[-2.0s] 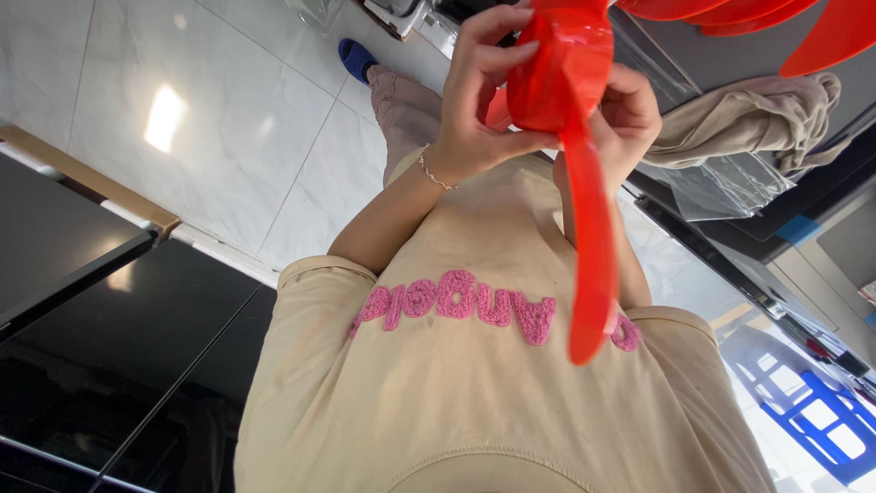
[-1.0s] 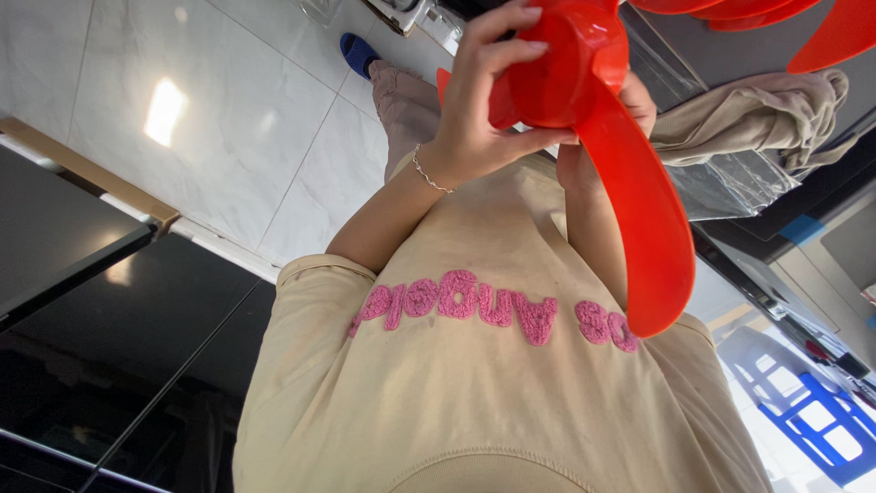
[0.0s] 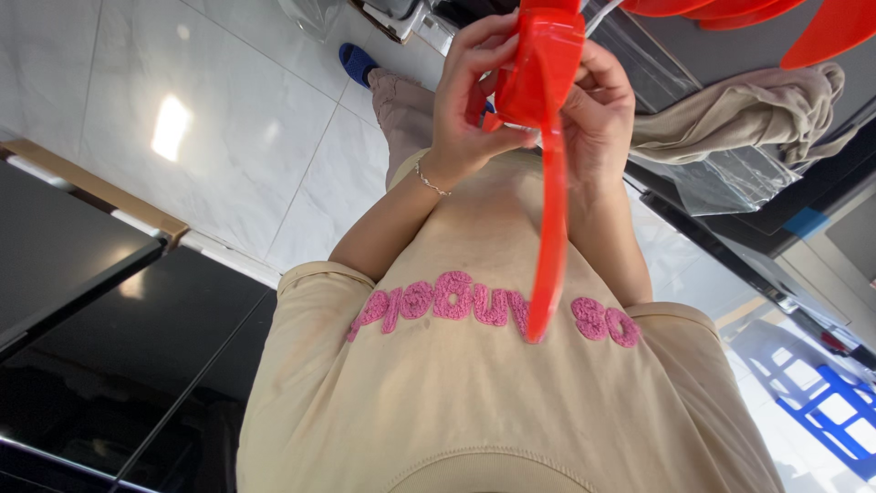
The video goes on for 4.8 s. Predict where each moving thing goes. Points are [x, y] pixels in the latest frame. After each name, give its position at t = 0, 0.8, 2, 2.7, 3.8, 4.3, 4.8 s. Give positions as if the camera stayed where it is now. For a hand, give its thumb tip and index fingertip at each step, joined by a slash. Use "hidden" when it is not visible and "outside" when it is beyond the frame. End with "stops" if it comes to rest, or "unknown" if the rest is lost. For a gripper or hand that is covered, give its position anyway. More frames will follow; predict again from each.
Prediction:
red plastic fan blade: [542, 68] [520, 72] [583, 69] [494, 60] [493, 61] [482, 41] [465, 35]
white plastic string: [600, 16] [583, 28] [503, 90] [536, 93] [549, 94] [559, 102] [544, 82]
left hand: [540, 139]/[520, 40] [512, 86]/[497, 74] [541, 77]/[560, 33] [448, 57]/[476, 38] [444, 68]/[467, 48] [445, 39]/[474, 20] [433, 34]/[473, 7]
right hand: [560, 79]/[570, 42] [538, 92]/[561, 58] [572, 93]/[608, 32] [514, 118]/[553, 56] [544, 101]/[566, 47] [638, 51]/outside [560, 105]/[561, 54]

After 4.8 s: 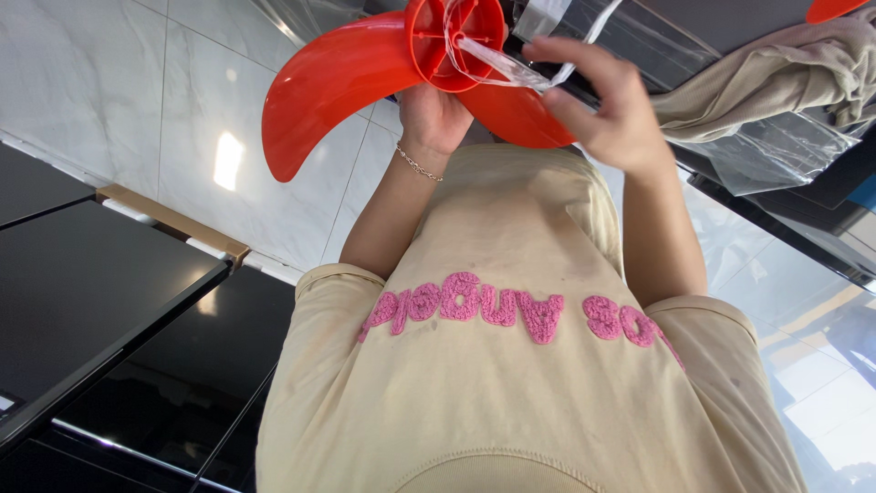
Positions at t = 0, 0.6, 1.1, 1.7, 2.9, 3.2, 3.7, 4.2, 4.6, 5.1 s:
red plastic fan blade: [454, 38] [473, 48] [466, 51] [594, 14] [696, 25] outside outside outside outside outside
white plastic string: [527, 74] [528, 76] [531, 49] [432, 52] [585, 48] [635, 24] [668, 9] outside outside outside
left hand: [423, 42]/[460, 10] [432, 53]/[464, 36] [454, 68]/[466, 60] [217, 45]/[244, 12] [537, 72]/[522, 95] [556, 72]/[525, 108] [566, 104]/[532, 114] outside outside [630, 38]/outside
right hand: [547, 95]/[541, 43] [530, 81]/[545, 31] [461, 140]/[496, 73] [631, 50]/[640, 20] [716, 39]/[714, 1] outside outside outside [682, 25]/[678, 23] [578, 20]/[563, 42]

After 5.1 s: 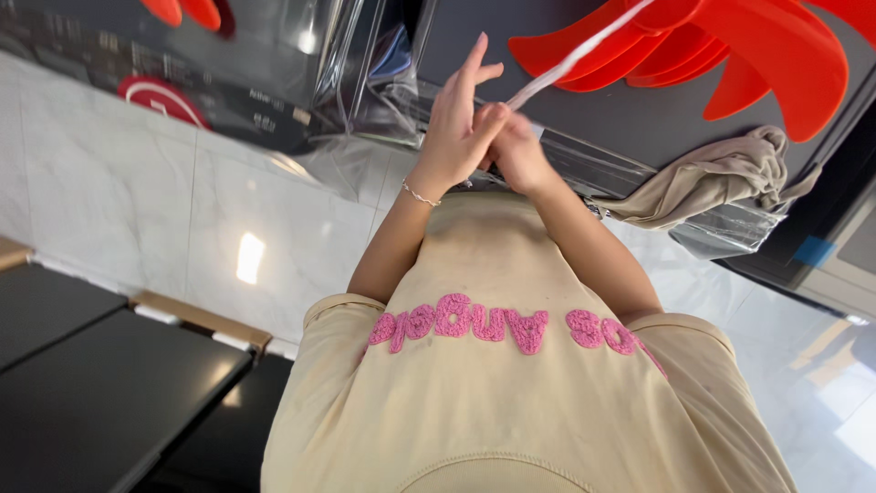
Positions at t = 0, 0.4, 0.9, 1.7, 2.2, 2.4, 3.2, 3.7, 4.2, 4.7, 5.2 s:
red plastic fan blade: [162, 8] [162, 8] [162, 8] [162, 8] [162, 8] [216, 8] outside [386, 24] [313, 46] [308, 80] [318, 97]
white plastic string: [564, 66] [529, 69] [468, 81] [546, 127] [560, 132] [561, 134] [531, 115] [492, 65] [414, 115] [417, 111] [406, 120]
left hand: [510, 119]/[478, 42] [452, 146]/[461, 154] [380, 114]/[383, 129] [425, 107]/[420, 119] [322, 21]/outside [321, 33]/outside [380, 111]/[347, 109] [455, 161]/[409, 101] [415, 154]/[370, 90] [379, 131]/[364, 90] [397, 157]/[358, 97]
right hand: [483, 112]/[477, 128] [570, 42]/[549, 78] [453, 139]/[444, 143] [440, 123]/[439, 130] [477, 92]/[463, 105] [471, 92]/[462, 104] [472, 93]/[461, 97] [495, 88]/[487, 91] [423, 117]/[420, 122] [432, 111]/[423, 117] [423, 130]/[418, 135]

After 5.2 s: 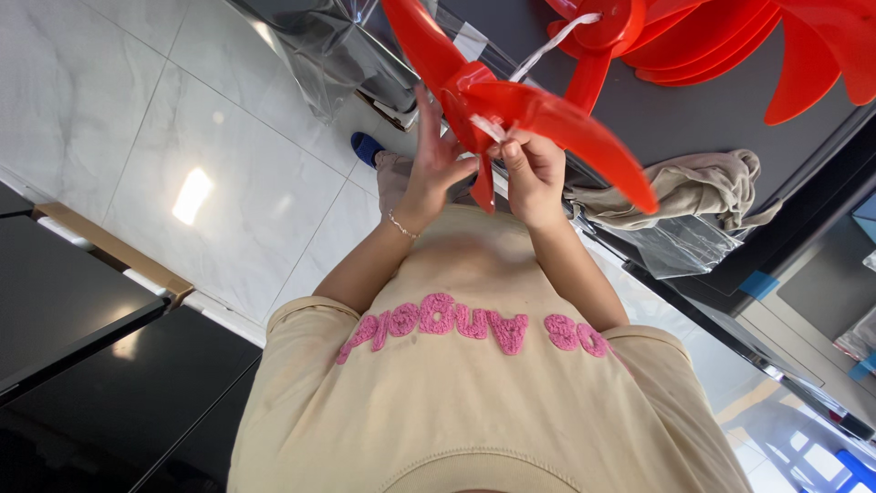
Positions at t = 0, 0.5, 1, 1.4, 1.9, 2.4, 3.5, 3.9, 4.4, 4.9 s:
red plastic fan blade: [479, 104] [435, 97] [449, 104] [436, 118] [443, 101] [444, 90] [440, 100] [439, 91] [458, 102] [454, 86]
white plastic string: [495, 129] [519, 95] [482, 116] [472, 96] [459, 100] [433, 102] [446, 111] [447, 100] [464, 105] [472, 94]
left hand: [477, 164]/[440, 91] [425, 127]/[429, 70] [434, 112]/[434, 91] [410, 118]/[366, 98] [416, 98]/[383, 96] [450, 112]/[455, 89] [456, 121]/[451, 97] [446, 102]/[439, 106] [454, 107]/[455, 115] [449, 125]/[428, 102]
right hand: [511, 144]/[502, 146] [524, 119]/[510, 121] [486, 119]/[479, 119] [486, 108]/[476, 85] [477, 102]/[466, 78] [455, 108]/[461, 102] [462, 108]/[461, 104] [466, 110]/[453, 95] [469, 116]/[465, 104] [480, 97]/[478, 91]

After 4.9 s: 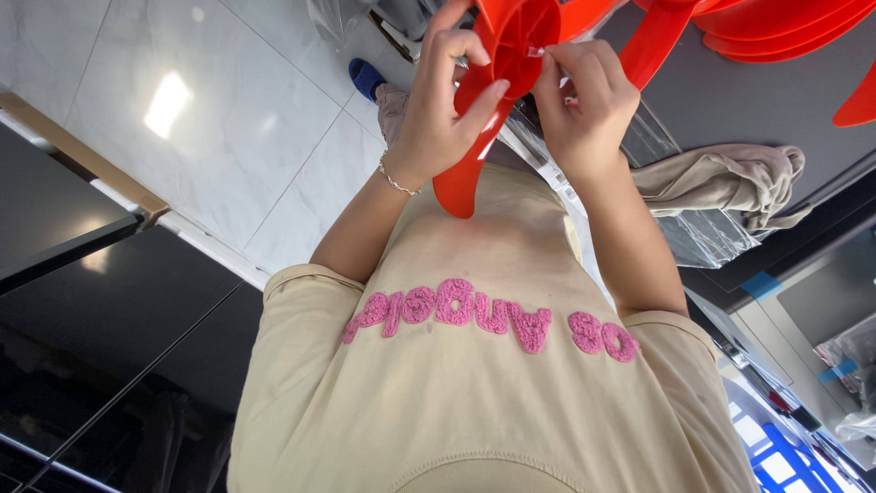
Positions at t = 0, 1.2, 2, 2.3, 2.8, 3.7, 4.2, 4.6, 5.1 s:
red plastic fan blade: [520, 38] [516, 36] [545, 55] [551, 54] [566, 66] [526, 66] [491, 44] [550, 77] [578, 21]
white plastic string: [539, 52] [598, 16] [613, 18] [630, 4] outside [616, 23] [565, 60] [500, 55] [524, 50]
left hand: [501, 84]/[485, 54] [526, 102]/[468, 31] [534, 108]/[506, 55] [540, 110]/[507, 52] [551, 114]/[551, 95] [497, 60]/[512, 44] [463, 60]/[465, 40] [458, 32]/[471, 27] [463, 11]/[484, 1]
right hand: [547, 56]/[549, 51] [545, 64]/[547, 37] [559, 70]/[562, 68] [591, 79]/[564, 60] [590, 94]/[584, 68] [543, 75]/[547, 55] [502, 121]/[550, 81] [466, 135]/[506, 69] [553, 71]/[568, 37]

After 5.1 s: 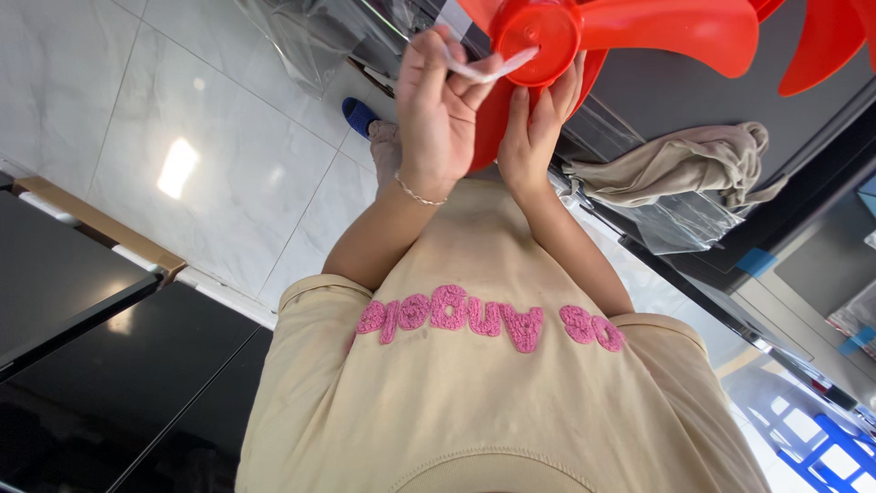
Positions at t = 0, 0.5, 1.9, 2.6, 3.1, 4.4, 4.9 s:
red plastic fan blade: [537, 41] [603, 68] [686, 42] [717, 14] outside outside outside
white plastic string: [486, 71] [466, 85] [626, 74] [586, 85] [539, 24] [504, 5] [532, 65]
left hand: [427, 45]/[445, 35] [336, 15]/outside [598, 80]/[561, 116] [488, 121]/[466, 144] [445, 55]/[444, 85] [464, 86]/[454, 77] [448, 99]/[438, 112]
right hand: [521, 87]/[530, 56] [577, 112]/[579, 90] [655, 77]/[648, 82] [699, 17]/[680, 36] [699, 17]/[690, 19] [614, 43]/[663, 7] [529, 82]/[511, 63]

